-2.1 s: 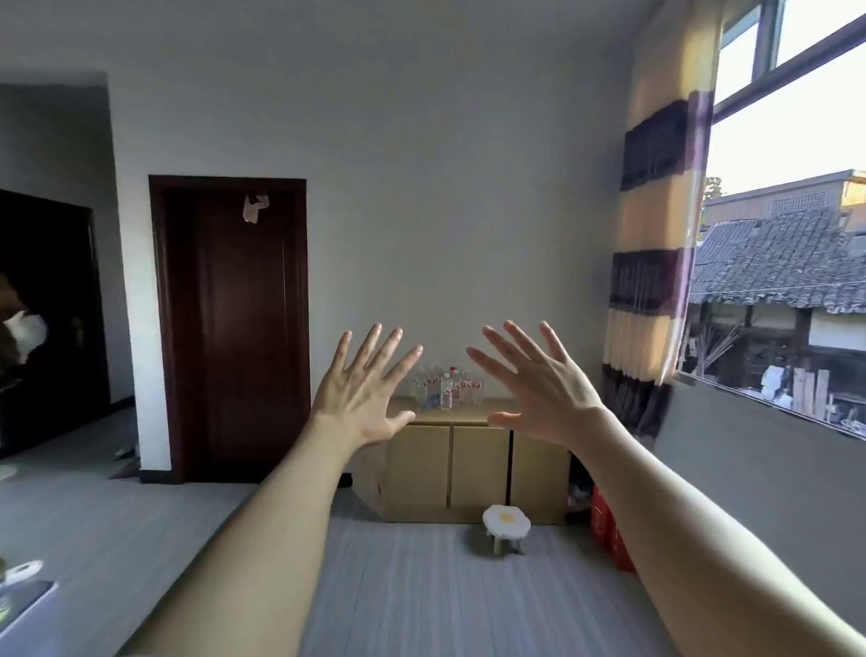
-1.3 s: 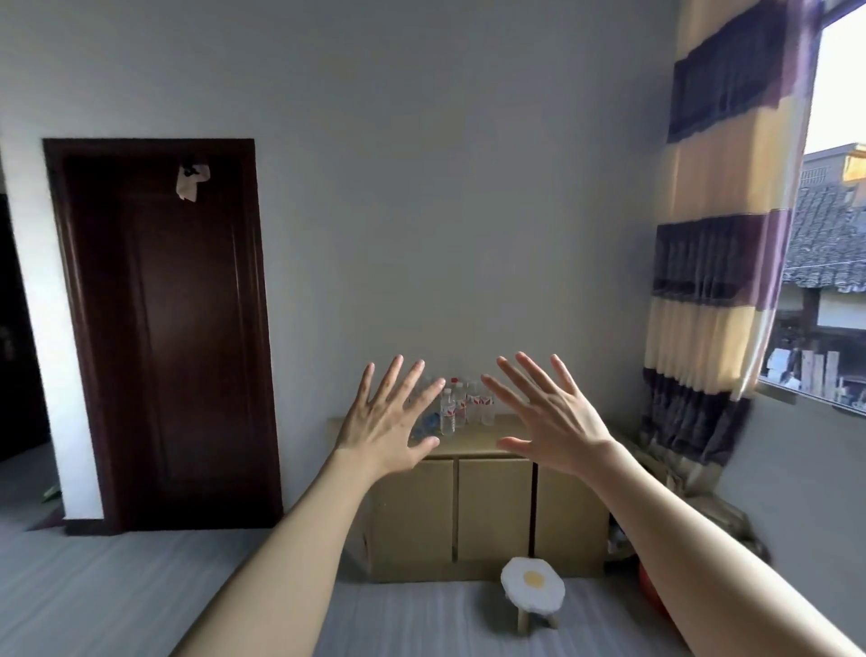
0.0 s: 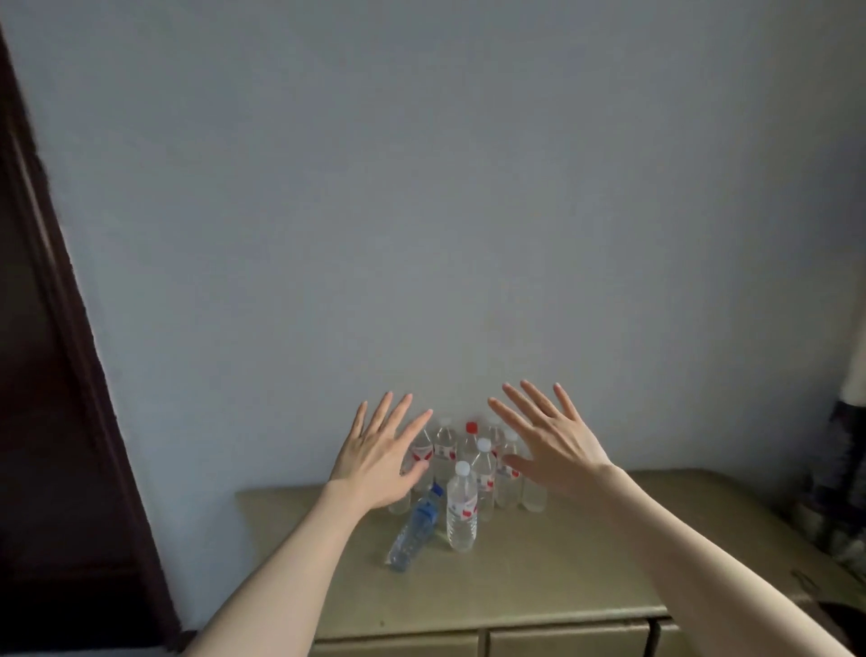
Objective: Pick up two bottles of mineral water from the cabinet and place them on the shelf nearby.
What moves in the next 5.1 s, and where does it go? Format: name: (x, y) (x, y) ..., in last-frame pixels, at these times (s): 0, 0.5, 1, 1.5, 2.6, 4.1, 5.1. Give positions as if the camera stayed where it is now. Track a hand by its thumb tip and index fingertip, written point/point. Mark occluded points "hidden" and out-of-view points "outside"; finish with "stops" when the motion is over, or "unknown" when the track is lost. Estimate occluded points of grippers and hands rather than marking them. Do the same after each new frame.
clear water bottle with white cap and red-white label: (461, 509) (461, 509) (461, 509) (462, 494) outside hidden hidden
left hand: (429, 453)/(429, 400) (464, 450)/(462, 418) (475, 471)/(471, 461) (468, 446)/(466, 454) outside unknown
right hand: (505, 484)/(497, 411) (495, 441)/(486, 410) (479, 446)/(486, 431) (484, 449)/(491, 448) unknown

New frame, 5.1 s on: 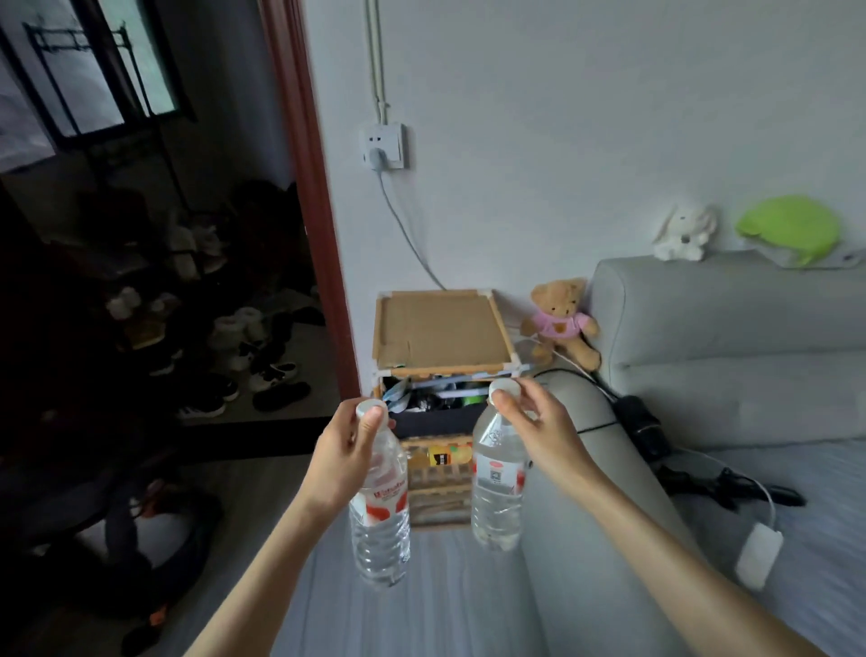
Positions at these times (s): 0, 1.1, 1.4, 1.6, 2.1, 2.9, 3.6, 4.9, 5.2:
clear water bottle with white cap and red-white label: (379, 499) (412, 257) (421, 251) stops
clear water bottle with white cap and red-white label: (499, 470) (444, 254) stops
left hand: (387, 399)/(385, 405) (418, 229)/(409, 231) (426, 228)/(417, 229) (431, 229)/(419, 227) (420, 239)/(425, 228) stops
right hand: (490, 392)/(492, 391) (442, 231)/(447, 231) (440, 229)/(445, 231) (440, 231)/(447, 231) (446, 233)/(440, 225) (440, 235)/(437, 228) (441, 231)/(439, 225) (438, 236)/(437, 228) (434, 234)/(442, 229)

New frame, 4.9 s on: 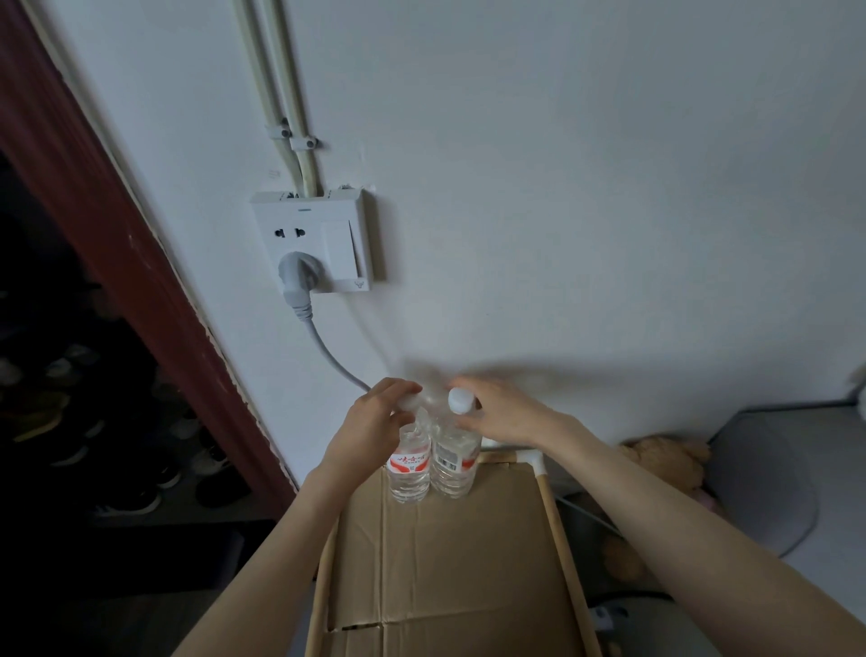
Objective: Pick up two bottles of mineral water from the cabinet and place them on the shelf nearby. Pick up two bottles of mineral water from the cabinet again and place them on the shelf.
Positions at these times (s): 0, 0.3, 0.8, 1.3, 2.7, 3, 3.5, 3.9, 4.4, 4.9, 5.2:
left hand: (405, 412)/(418, 387) (408, 411)/(420, 384) (396, 452)/(378, 430) (413, 479)/(392, 447) unknown
right hand: (448, 418)/(447, 384) (441, 410)/(458, 390) (448, 475)/(477, 423) (441, 474)/(458, 441) outside unknown

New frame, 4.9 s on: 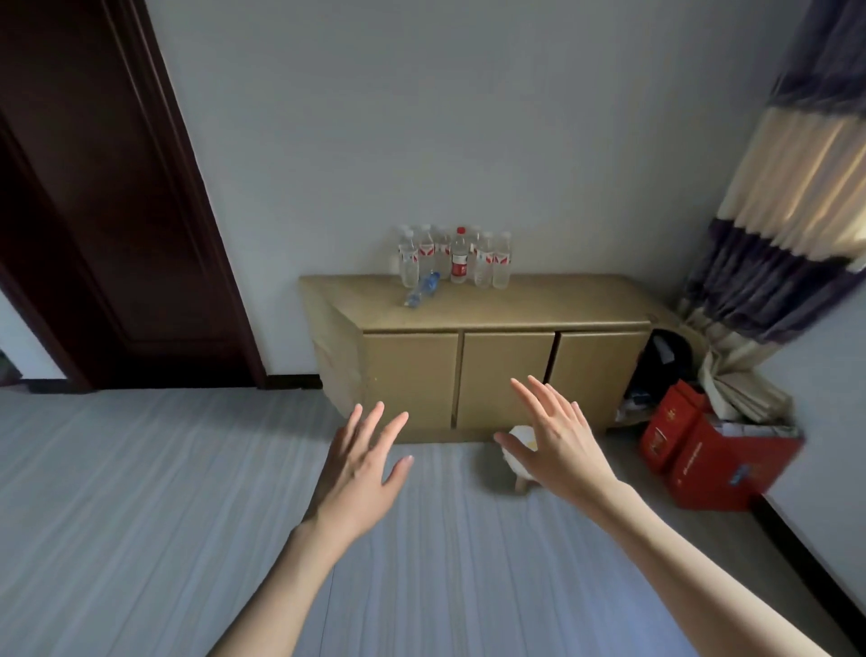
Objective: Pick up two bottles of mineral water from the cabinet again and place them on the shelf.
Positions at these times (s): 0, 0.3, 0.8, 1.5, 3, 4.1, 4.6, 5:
clear water bottle with white cap and red-white label: (483, 261) (483, 261) (483, 261) (483, 261) (500, 253) (681, 506) outside hidden
clear water bottle with white cap and red-white label: (502, 261) (502, 261) (502, 261) (502, 261) (531, 255) (672, 612) outside hidden
left hand: (407, 458)/(403, 408) (437, 323)/(430, 300) (443, 255)/(439, 246) (475, 232)/(475, 220) (505, 221)/(509, 218) (729, 452)/(755, 457) unknown
right hand: (497, 430)/(513, 374) (504, 311)/(515, 277) (488, 252)/(498, 231) (505, 234)/(513, 224) (535, 231)/(542, 226) (720, 558)/(775, 585) unknown

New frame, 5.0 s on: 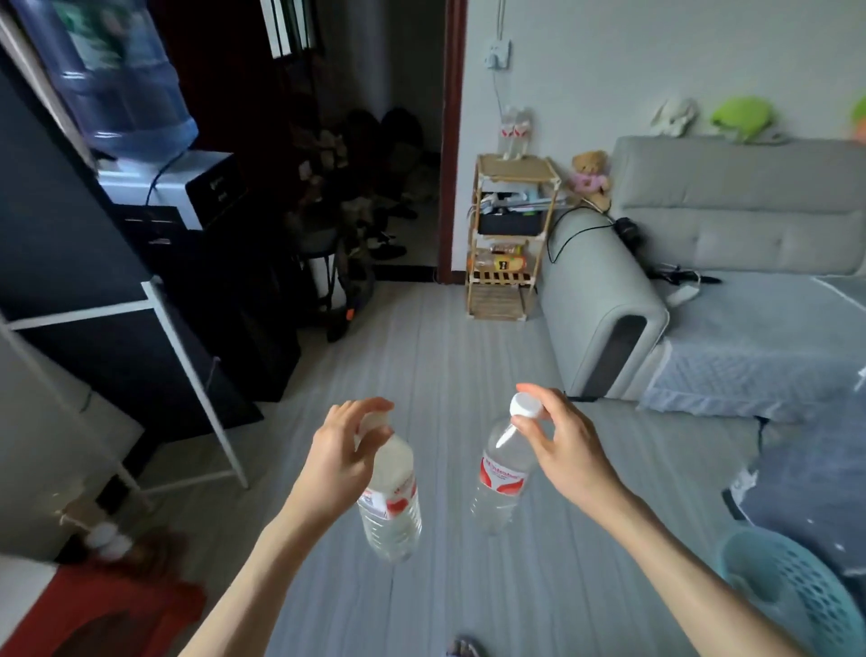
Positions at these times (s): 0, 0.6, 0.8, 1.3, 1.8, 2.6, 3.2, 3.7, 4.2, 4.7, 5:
clear water bottle with white cap and red-white label: (388, 493) (429, 254) (433, 213) (474, 176) (502, 148) (510, 125) stops
clear water bottle with white cap and red-white label: (506, 466) (504, 248) (496, 204) (533, 164) (546, 137) (542, 112) stops
left hand: (388, 424)/(396, 401) (433, 224)/(438, 211) (441, 189)/(446, 179) (478, 156)/(480, 150) (504, 131)/(506, 125) (513, 113)/(516, 106) stops
right hand: (515, 415)/(514, 389) (512, 227)/(515, 219) (509, 193)/(512, 186) (538, 155)/(539, 150) (551, 127)/(552, 125) (542, 105)/(545, 105) (536, 106)/(538, 105) (536, 105)/(539, 104) (536, 107)/(535, 105) (535, 109)/(535, 106) (534, 116)/(541, 105)

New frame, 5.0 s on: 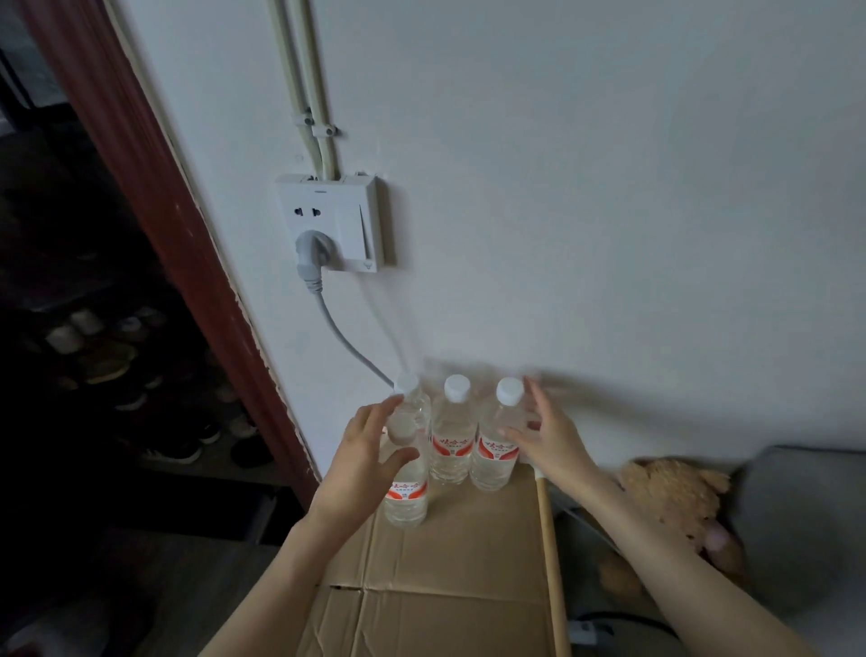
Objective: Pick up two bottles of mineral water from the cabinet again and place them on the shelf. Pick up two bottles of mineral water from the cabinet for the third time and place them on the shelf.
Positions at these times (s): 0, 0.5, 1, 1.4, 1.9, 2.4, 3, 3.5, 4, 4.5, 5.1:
left hand: (416, 450)/(406, 393) (414, 513)/(387, 479) (412, 515)/(387, 478) outside/(296, 596) unknown
right hand: (493, 431)/(522, 371) (474, 473)/(502, 448) (468, 488)/(508, 449) (418, 614)/(428, 538) outside unknown

